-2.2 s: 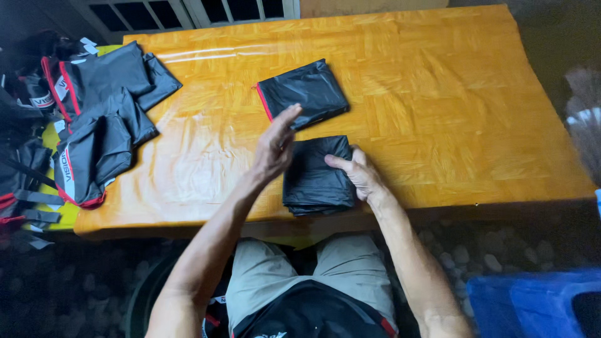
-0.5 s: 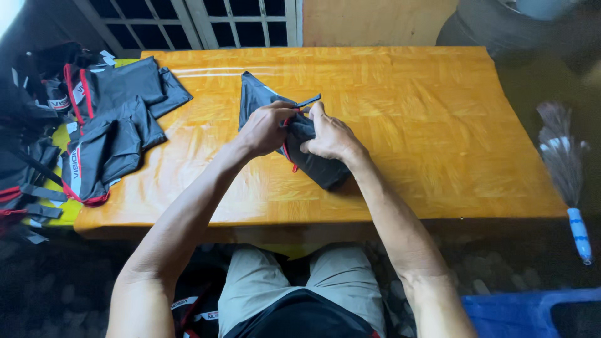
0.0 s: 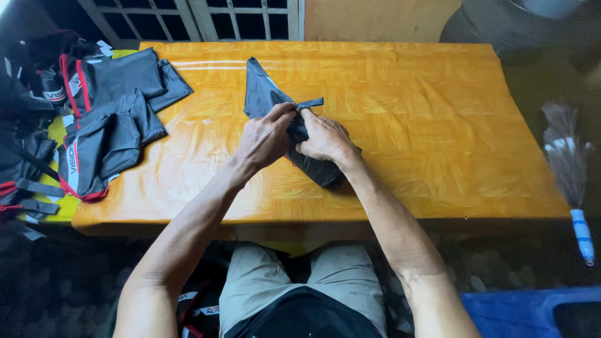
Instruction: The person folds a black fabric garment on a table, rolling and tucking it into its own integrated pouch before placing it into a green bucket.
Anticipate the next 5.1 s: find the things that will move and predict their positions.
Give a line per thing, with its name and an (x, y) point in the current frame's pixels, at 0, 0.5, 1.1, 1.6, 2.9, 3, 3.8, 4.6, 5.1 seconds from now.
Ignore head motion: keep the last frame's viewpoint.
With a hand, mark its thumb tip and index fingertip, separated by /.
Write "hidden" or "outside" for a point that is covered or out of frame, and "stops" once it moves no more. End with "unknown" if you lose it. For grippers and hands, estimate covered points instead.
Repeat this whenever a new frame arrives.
folded black garment: (317, 160) (320, 174) (317, 176) (326, 183) (317, 165) (316, 165) hidden hidden hidden
black pouch with red zipper: (267, 96) (276, 101) (299, 114) (327, 132) (319, 131) (318, 131) (328, 141) stops
left hand: (281, 131)/(295, 115) (313, 149)/(322, 141) (304, 152)/(289, 137) (317, 177)/(304, 149) (307, 162)/(303, 140) (306, 161)/(302, 143) (306, 172)/(297, 166) (313, 160)/(307, 140) (332, 176)/(326, 114)
right hand: (300, 147)/(302, 122) (318, 139)/(322, 132) (317, 177)/(330, 144) (337, 174)/(350, 153) (325, 166)/(329, 140) (327, 165)/(331, 141) (307, 124)/(331, 112) (305, 136)/(328, 109) (312, 152)/(331, 110)

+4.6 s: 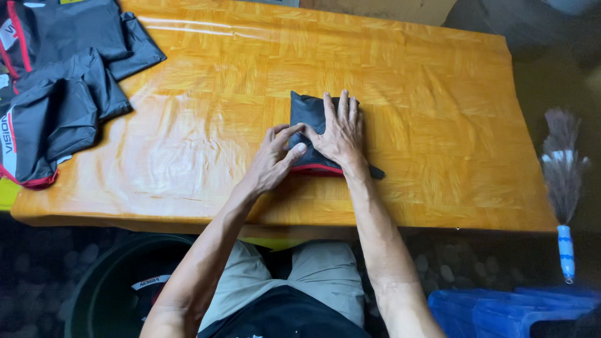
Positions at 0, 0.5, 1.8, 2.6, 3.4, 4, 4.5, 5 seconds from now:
black pouch with red zipper: (325, 134) (322, 136) (319, 130) (298, 143) (257, 158) (296, 147) stops
left hand: (305, 155)/(300, 131) (326, 177)/(324, 102) (293, 124)/(304, 107) (344, 150)/(342, 129) (279, 169)/(289, 131) (279, 183)/(288, 172) (294, 187)/(272, 183) (300, 191)/(280, 184)
right hand: (298, 125)/(327, 95) (304, 143)/(330, 96) (351, 123)/(339, 117) (348, 152)/(353, 133) (299, 140)/(304, 113) (314, 195)/(303, 189) (301, 202)/(302, 205) (302, 205)/(304, 207)

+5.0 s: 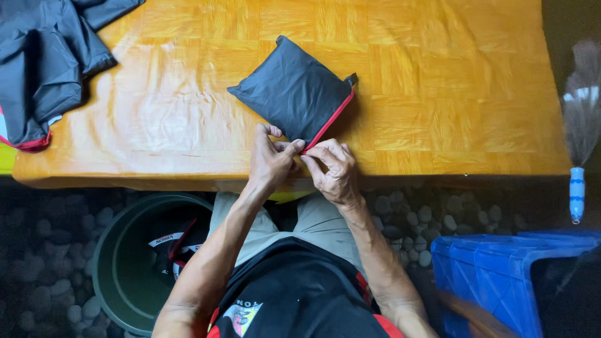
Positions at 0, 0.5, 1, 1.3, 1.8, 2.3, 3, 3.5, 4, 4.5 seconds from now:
black pouch with red zipper: (294, 92) (292, 93) (291, 97) (295, 97) (302, 111) (300, 111) (299, 108) (302, 108) (301, 111) (307, 128)
left hand: (301, 142)/(280, 135) (295, 142)/(277, 136) (287, 146)/(273, 138) (285, 145)/(275, 141) (286, 110)/(276, 66) (309, 113)/(300, 75) (308, 112)/(297, 74) (308, 113)/(295, 73) (309, 117)/(294, 73) (264, 106)/(252, 65)
right hand: (303, 154)/(305, 156) (306, 153)/(311, 160) (321, 137)/(326, 143) (334, 129)/(339, 134) (341, 92)/(347, 66) (293, 80)/(305, 76) (293, 74)/(308, 70) (291, 71)/(308, 67) (319, 72)/(340, 61) (305, 100)/(313, 77)

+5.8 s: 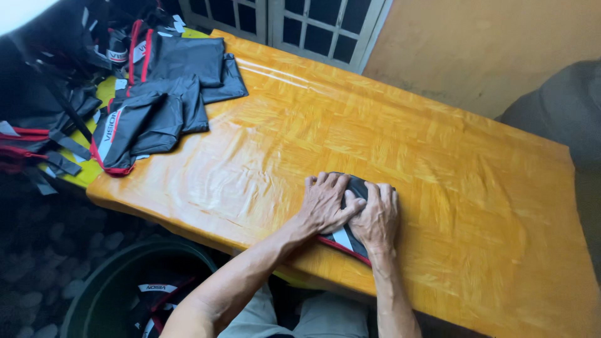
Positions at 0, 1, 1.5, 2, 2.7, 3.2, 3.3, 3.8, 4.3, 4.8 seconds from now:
black pouch with red zipper: (349, 216) (352, 215) (352, 213) (356, 213) (358, 211) (359, 202) (364, 204) (347, 217) (142, 249) outside
left hand: (362, 203)/(350, 177) (363, 205)/(348, 175) (358, 197)/(358, 174) (361, 198)/(355, 174) (363, 195)/(359, 172) (366, 190)/(366, 163) (366, 191)/(354, 154) (340, 210)/(321, 205) (114, 262)/(110, 247) (140, 337)/outside
right hand: (346, 194)/(365, 183) (357, 189)/(378, 180) (359, 184)/(374, 181) (361, 184)/(378, 178) (364, 185)/(373, 176) (369, 178)/(386, 164) (382, 182)/(406, 173) (374, 215)/(394, 193) (154, 261)/(172, 223) outside/(176, 316)

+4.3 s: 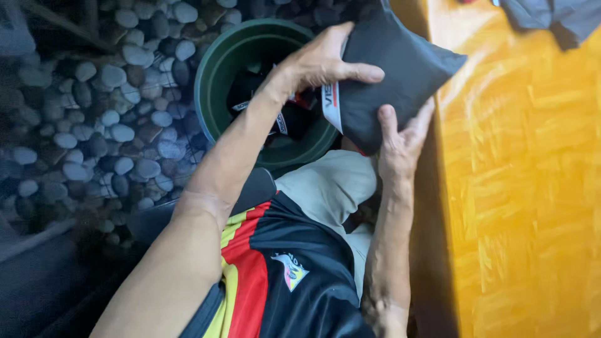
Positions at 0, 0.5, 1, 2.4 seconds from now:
black pouch with red zipper: (390, 80) (260, 106) (292, 100) hidden
left hand: (381, 75)/(372, 40) (261, 102)/(253, 98) (288, 73)/(286, 78) outside
right hand: (388, 106)/(430, 86) (274, 124)/(291, 118) (309, 100)/(326, 82) outside

